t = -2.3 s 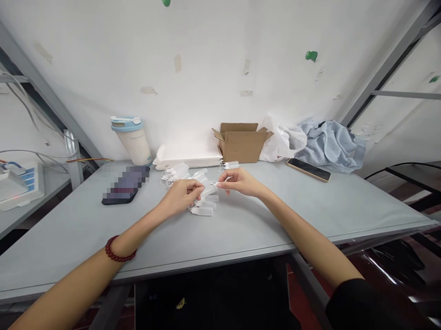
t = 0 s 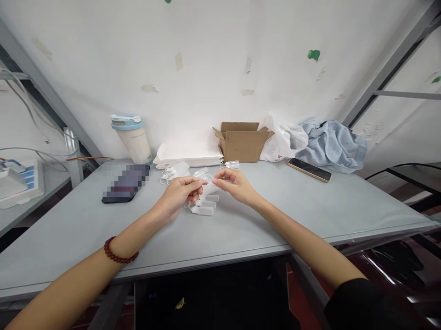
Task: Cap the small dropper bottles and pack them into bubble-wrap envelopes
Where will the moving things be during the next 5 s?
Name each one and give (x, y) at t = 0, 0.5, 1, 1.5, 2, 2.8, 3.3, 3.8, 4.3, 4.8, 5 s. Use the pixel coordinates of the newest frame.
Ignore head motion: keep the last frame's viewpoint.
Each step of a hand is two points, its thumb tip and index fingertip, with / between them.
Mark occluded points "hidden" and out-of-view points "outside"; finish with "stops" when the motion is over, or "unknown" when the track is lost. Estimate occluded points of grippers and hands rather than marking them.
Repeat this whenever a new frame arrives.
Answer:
small translucent dropper bottle: (210, 184) (210, 184) (211, 187) (211, 188) (211, 185) (215, 184) (180, 169) stops
small translucent dropper bottle: (232, 166) (232, 166) (232, 166) (232, 166) (232, 166) (230, 166) (229, 166) (229, 171) (218, 173) (217, 176) (216, 180)
left hand: (206, 182)/(206, 187) (206, 182)/(206, 186) (209, 188)/(205, 196) (210, 189)/(206, 199) (208, 187)/(205, 193) (204, 184)/(201, 190) (178, 178)/(173, 187) (185, 175)/(175, 187) (203, 183)/(201, 178) (204, 184)/(203, 194) (205, 187)/(204, 197)
right hand: (213, 180)/(217, 183) (212, 180)/(216, 183) (212, 184)/(215, 186) (211, 186)/(215, 187) (213, 182)/(216, 185) (221, 175)/(222, 175) (236, 172)/(228, 164) (230, 173)/(227, 170) (224, 167)/(220, 171) (223, 168)/(225, 179) (221, 171)/(225, 182)

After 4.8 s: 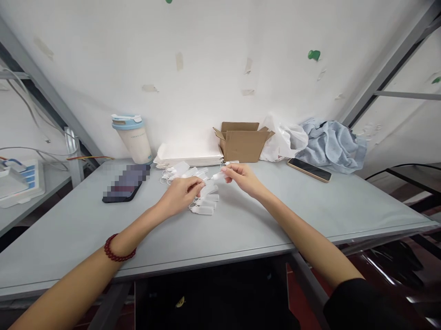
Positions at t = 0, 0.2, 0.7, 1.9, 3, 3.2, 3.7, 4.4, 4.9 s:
small translucent dropper bottle: (218, 176) (216, 179) (215, 184) (211, 186) (211, 184) (206, 168) (193, 171) (193, 171) hidden
left hand: (205, 184)/(203, 194) (206, 187)/(205, 197) (206, 189)/(200, 202) (206, 195)/(203, 206) (205, 189)/(206, 196) (195, 177)/(195, 184) (182, 172)/(182, 175) (186, 175)/(186, 177) (190, 176)/(190, 180)
right hand: (223, 168)/(226, 179) (222, 171)/(225, 182) (219, 174)/(227, 185) (213, 182)/(216, 189) (214, 180)/(216, 184) (220, 173)/(220, 169) (234, 171)/(230, 162) (233, 172)/(233, 163) (235, 171)/(234, 168)

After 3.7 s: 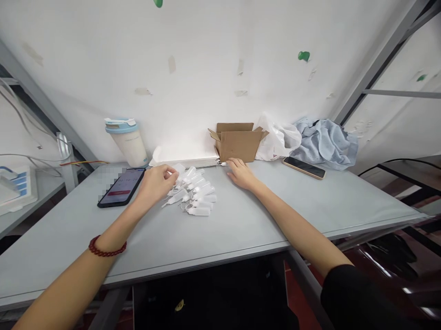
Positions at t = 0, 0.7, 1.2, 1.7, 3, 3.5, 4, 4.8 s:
small translucent dropper bottle: (225, 164) (227, 166) (227, 166) (222, 164) (210, 178) stops
left hand: (177, 174)/(178, 177) (182, 176)/(183, 179) (186, 178)/(186, 181) (193, 182)/(194, 176) (201, 181)/(202, 187) (202, 182)/(203, 188) stops
right hand: (230, 172)/(226, 162) (229, 172)/(229, 163) (231, 171)/(230, 169) (228, 166)/(226, 165) (216, 168)/(217, 178) (217, 167)/(217, 176) (217, 168)/(218, 177) (214, 172)/(218, 183)

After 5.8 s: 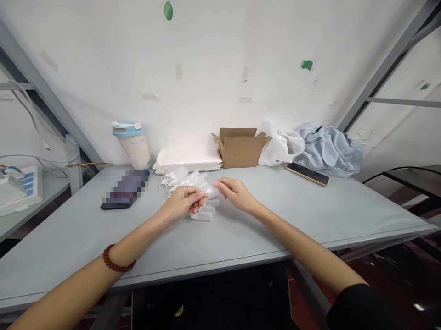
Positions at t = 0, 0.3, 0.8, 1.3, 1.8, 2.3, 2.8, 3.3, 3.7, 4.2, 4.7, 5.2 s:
small translucent dropper bottle: (212, 191) (212, 190) (213, 187) (216, 183) (223, 177) (214, 186) (197, 175) (193, 178) stops
left hand: (207, 195)/(205, 203) (207, 192)/(206, 201) (207, 189)/(208, 196) (211, 188)/(207, 197) (201, 184)/(201, 191) (208, 190)/(205, 198) (189, 177)/(186, 183) (183, 176)/(176, 187) (175, 164)/(175, 166) (194, 161)/(191, 158) (197, 162)/(193, 160) (185, 153)/(190, 154)
right hand: (215, 183)/(216, 193) (216, 182)/(218, 192) (218, 177)/(225, 190) (220, 172)/(227, 185) (228, 167)/(234, 181) (218, 177)/(219, 185) (220, 175)/(220, 179) (219, 178)/(221, 185) (217, 180)/(219, 186) (222, 175)/(223, 182) stops

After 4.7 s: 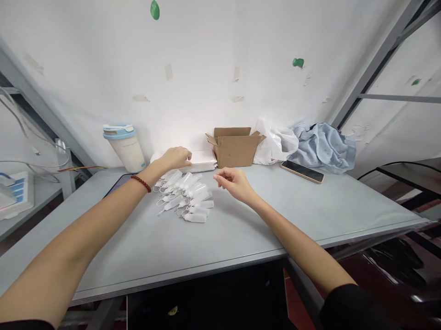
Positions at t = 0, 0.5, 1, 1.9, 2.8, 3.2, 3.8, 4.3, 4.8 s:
white bubble-wrap envelope: (186, 159) (183, 157) (174, 160) (182, 173) (201, 193) (203, 191) (204, 182) (228, 176) (224, 179)
small translucent dropper bottle: hidden hidden hidden hidden hidden hidden hidden (196, 191) (189, 181)
left hand: (191, 163)/(188, 161) (179, 154)/(185, 155) (180, 167)/(191, 166) (173, 170)/(175, 162) (192, 176)/(193, 183) (197, 183)/(193, 190) (190, 177)/(187, 189) (189, 199)/(182, 203) (188, 178)/(184, 185)
right hand: (214, 176)/(216, 182) (214, 176)/(216, 183) (211, 181)/(210, 172) (226, 177)/(208, 167) (209, 200)/(202, 172) (209, 201)/(201, 174) (218, 185)/(214, 169) (227, 178)/(223, 165) (224, 183)/(218, 169)

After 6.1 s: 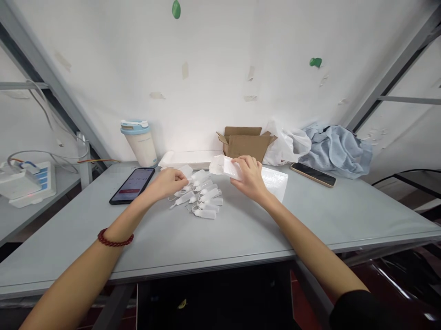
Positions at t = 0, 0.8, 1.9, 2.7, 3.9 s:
small translucent dropper bottle: (185, 172) (204, 186) hidden hidden hidden
small translucent dropper bottle: hidden hidden (193, 170) (203, 175) hidden
white bubble-wrap envelope: (249, 176) (240, 185) (245, 181) (243, 183) (240, 186)
left hand: (189, 182)/(186, 189) (206, 186)/(205, 192) (194, 172)/(192, 174) (199, 174)/(196, 183) (213, 178)/(212, 201)
right hand: (234, 178)/(232, 163) (223, 193)/(216, 177) (230, 183)/(226, 169) (226, 188)/(221, 172) (224, 191)/(217, 174)

